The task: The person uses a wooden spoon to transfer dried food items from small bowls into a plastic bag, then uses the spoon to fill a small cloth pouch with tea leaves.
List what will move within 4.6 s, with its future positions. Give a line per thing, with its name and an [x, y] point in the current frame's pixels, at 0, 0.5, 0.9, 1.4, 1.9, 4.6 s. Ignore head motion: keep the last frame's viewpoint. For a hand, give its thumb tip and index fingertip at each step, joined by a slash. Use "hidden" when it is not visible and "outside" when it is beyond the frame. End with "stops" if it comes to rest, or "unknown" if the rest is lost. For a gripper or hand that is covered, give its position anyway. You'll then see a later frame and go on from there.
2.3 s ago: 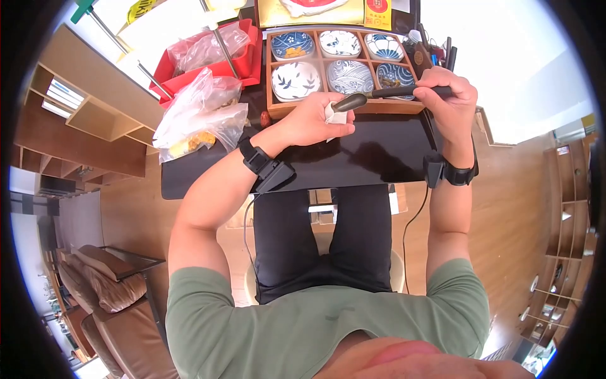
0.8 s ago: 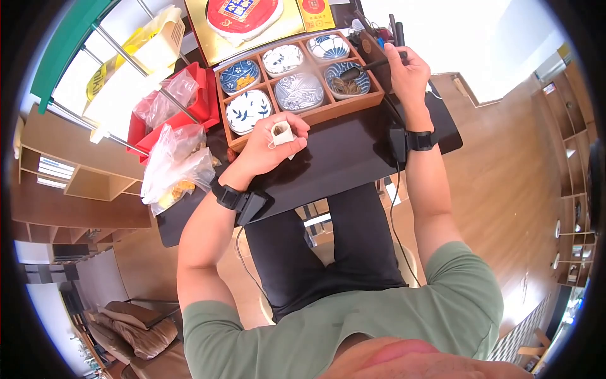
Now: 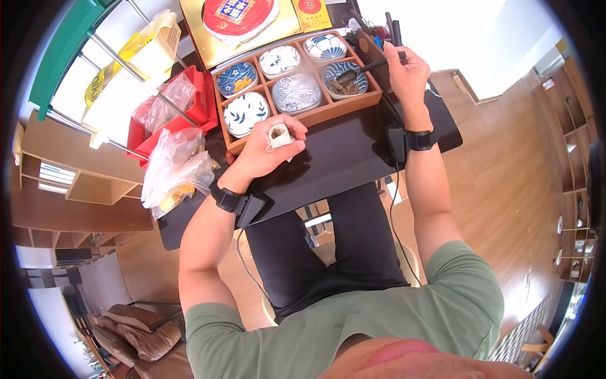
right hand: [386, 45]/[388, 52] [388, 45]/[389, 53] [388, 45]/[389, 54] [381, 48]/[386, 54] [385, 51]/[387, 59] [388, 50]/[389, 65]

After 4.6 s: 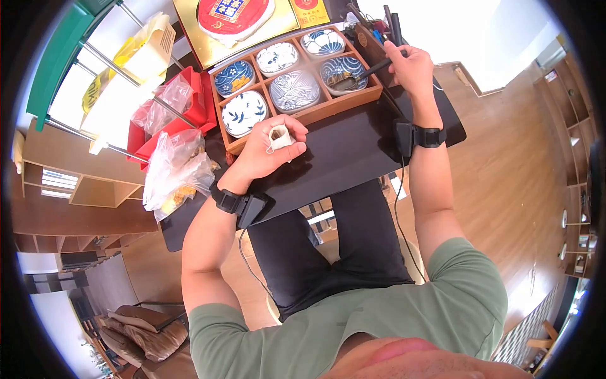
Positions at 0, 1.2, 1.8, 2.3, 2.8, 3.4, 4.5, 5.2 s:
dark wooden tea spoon: [373, 69] [371, 66] [368, 66] [369, 67] [368, 68] [373, 62] [332, 58] [369, 52]
right hand: [387, 43]/[388, 59] [386, 40]/[389, 50] [382, 43]/[384, 54] [384, 44]/[385, 57] [385, 43]/[386, 57] [395, 38]/[393, 51] [363, 20]/[359, 33] [374, 22]/[380, 30]

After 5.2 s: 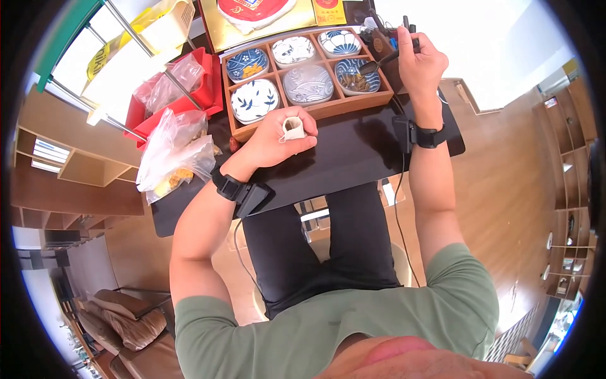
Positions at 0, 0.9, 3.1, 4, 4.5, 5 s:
dark wooden tea spoon: [389, 58] [385, 62] [381, 64] [382, 73] stops
right hand: [399, 30]/[403, 39] [397, 36]/[400, 46] [398, 43]/[403, 50] [400, 47]/[405, 59] stops

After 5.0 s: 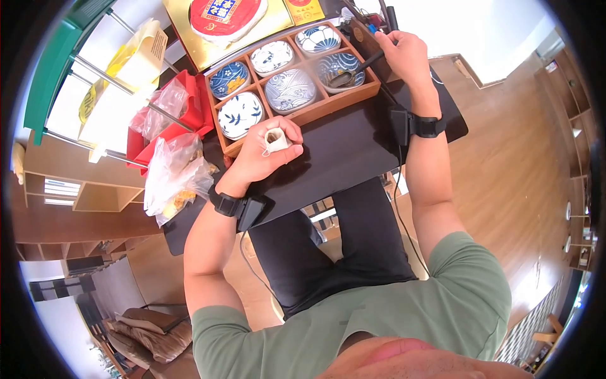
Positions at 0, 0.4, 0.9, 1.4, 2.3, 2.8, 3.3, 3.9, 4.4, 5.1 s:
dark wooden tea spoon: [365, 64] [362, 62] [368, 57] [371, 52] [364, 61] [364, 59] [365, 61] [366, 60] [370, 61] [363, 61]
right hand: [377, 32]/[386, 44] [375, 32]/[384, 44] [378, 27]/[383, 35] [378, 25]/[383, 30] [370, 30]/[381, 47] [375, 28]/[382, 43] [377, 28]/[386, 41] [378, 29]/[384, 44] [381, 28]/[389, 42] [374, 30]/[382, 47]

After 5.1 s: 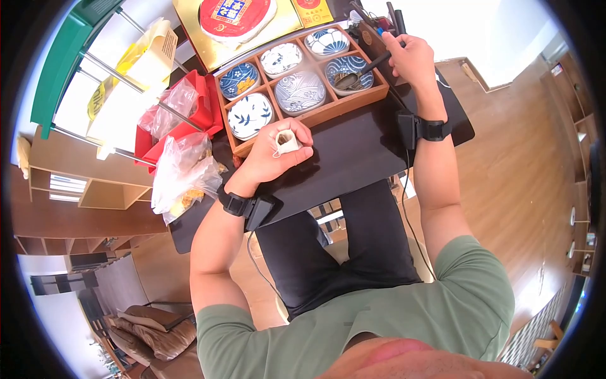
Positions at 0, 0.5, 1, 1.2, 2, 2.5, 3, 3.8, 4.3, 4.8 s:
dark wooden tea spoon: [372, 64] [366, 62] [318, 92] [323, 96] [374, 55] [378, 57] [371, 60] [370, 64] [373, 65] [375, 64]
right hand: [382, 34]/[390, 51] [386, 25]/[388, 43] [328, 48]/[336, 63] [345, 61]/[346, 69] [382, 27]/[392, 39] [389, 24]/[396, 37] [381, 30]/[391, 44] [383, 35]/[391, 54] [385, 36]/[395, 54] [389, 34]/[398, 51]

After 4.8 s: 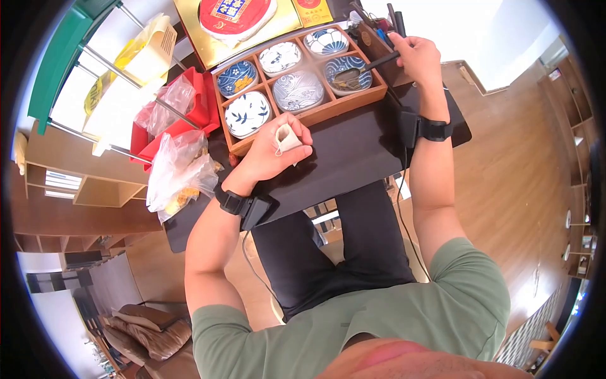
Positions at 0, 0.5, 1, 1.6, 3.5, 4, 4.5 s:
dark wooden tea spoon: [374, 64] [327, 89] [338, 69] [377, 56] [380, 57] [379, 57] [376, 61]
left hand: [311, 151]/[297, 137] [311, 154]/[305, 144] [311, 156]/[307, 147] [310, 154]/[306, 142] unknown
right hand: [389, 35]/[397, 53] [341, 44]/[347, 59] [384, 39]/[382, 48] [387, 29]/[396, 42] [387, 29]/[393, 37] [380, 34]/[387, 38] [386, 30]/[394, 40]

